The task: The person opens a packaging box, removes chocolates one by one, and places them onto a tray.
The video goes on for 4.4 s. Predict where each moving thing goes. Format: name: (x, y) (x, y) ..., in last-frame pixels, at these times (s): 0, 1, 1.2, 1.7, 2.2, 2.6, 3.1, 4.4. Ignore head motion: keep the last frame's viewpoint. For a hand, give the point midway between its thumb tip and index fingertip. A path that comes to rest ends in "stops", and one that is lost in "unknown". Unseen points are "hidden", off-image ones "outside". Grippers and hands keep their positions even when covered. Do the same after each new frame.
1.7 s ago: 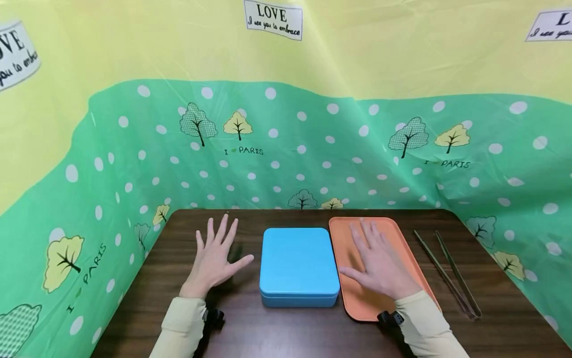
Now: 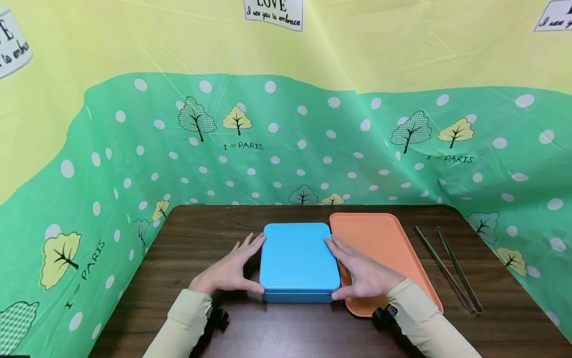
blue square box lid: (299, 256) (302, 246) (300, 245) (298, 226) (299, 230) (296, 233) (277, 235) (210, 258)
left hand: (274, 262) (275, 254) (271, 236) (266, 237) (271, 221) (270, 228) (253, 230) (194, 253)
right hand: (337, 267) (344, 243) (342, 240) (343, 238) (342, 220) (337, 227) (316, 228) (249, 267)

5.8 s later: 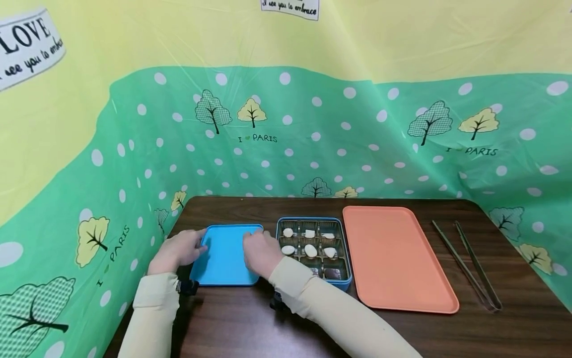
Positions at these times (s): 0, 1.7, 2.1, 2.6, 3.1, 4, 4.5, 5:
metal tongs: (468, 265) hidden (467, 262) (467, 252) (436, 232) (333, 229) (318, 228) (311, 229)
left hand: (216, 239) (286, 249) stops

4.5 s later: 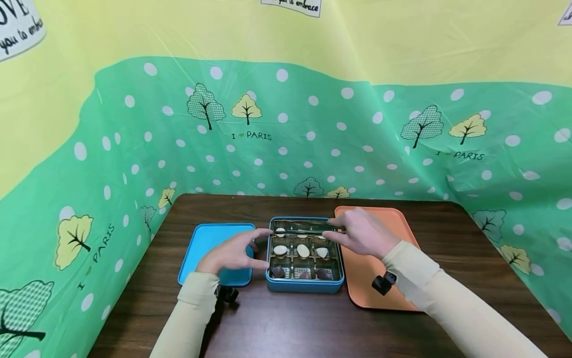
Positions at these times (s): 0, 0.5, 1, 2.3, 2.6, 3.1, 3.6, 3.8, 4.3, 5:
metal tongs: (317, 229) (310, 229) (305, 228) (310, 229) (313, 228) (323, 227) (344, 222) (365, 217) (391, 231) (389, 236)
round white chocolate: (280, 231) (280, 231) (280, 231) (279, 231) (280, 231) (285, 228) (303, 215) (321, 209) (350, 222) (349, 229)
right hand: (333, 231) (324, 236) (319, 233) (323, 240) (324, 238) (338, 235) (363, 228) (382, 222) (408, 235) (402, 244)

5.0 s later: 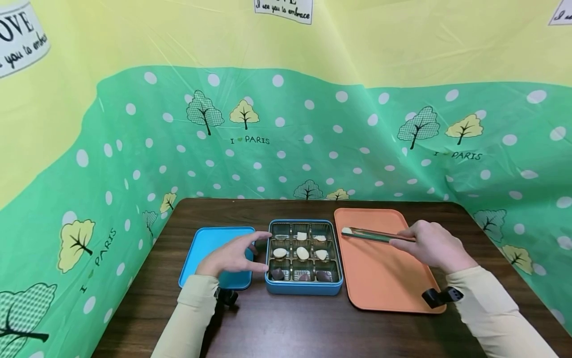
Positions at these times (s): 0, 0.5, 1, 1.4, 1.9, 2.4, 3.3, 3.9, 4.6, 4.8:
metal tongs: (387, 237) (390, 230) (353, 227) (337, 228) (331, 230) (325, 228) (322, 228) (324, 226) stops
right hand: (400, 245) (402, 234) (369, 236) (359, 240) (355, 238) (344, 234) (339, 234) (340, 238) (342, 234) (344, 234)

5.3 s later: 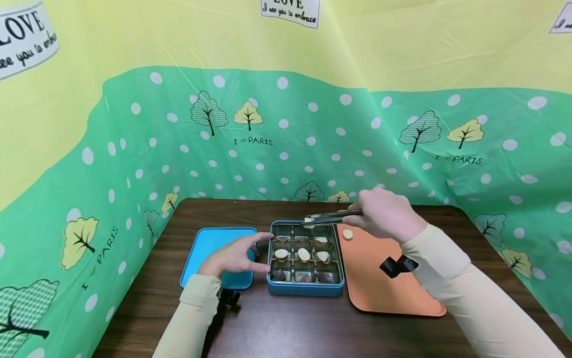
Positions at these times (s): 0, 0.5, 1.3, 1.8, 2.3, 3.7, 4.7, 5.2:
metal tongs: (343, 216) (370, 214) (403, 231) (402, 232) (397, 225) (352, 228) (345, 228) (343, 228)
square white chocolate: (309, 220) (334, 214) (371, 236) stops
right hand: (358, 226) (384, 218) (419, 237) (416, 239) (410, 233) (371, 237) (365, 235) (363, 237)

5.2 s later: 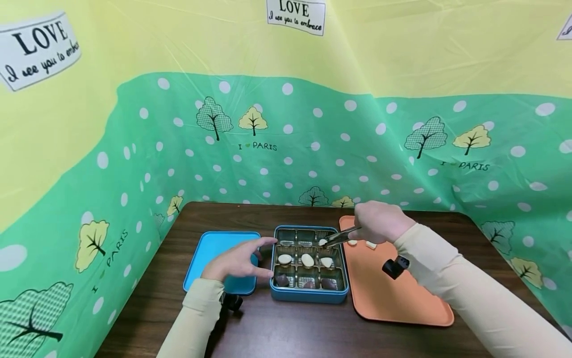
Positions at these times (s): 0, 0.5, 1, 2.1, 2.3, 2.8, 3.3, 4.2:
metal tongs: (348, 234) (348, 235) (350, 235) (363, 232) (372, 231) (410, 226) (427, 237) (424, 236)
oval white chocolate: (323, 242) (322, 242) (322, 242) (328, 236) (334, 233) (367, 223) (387, 234) (389, 245)
right hand: (368, 243) (364, 245) (364, 245) (380, 243) (389, 240) (428, 230) (447, 242) (440, 240)

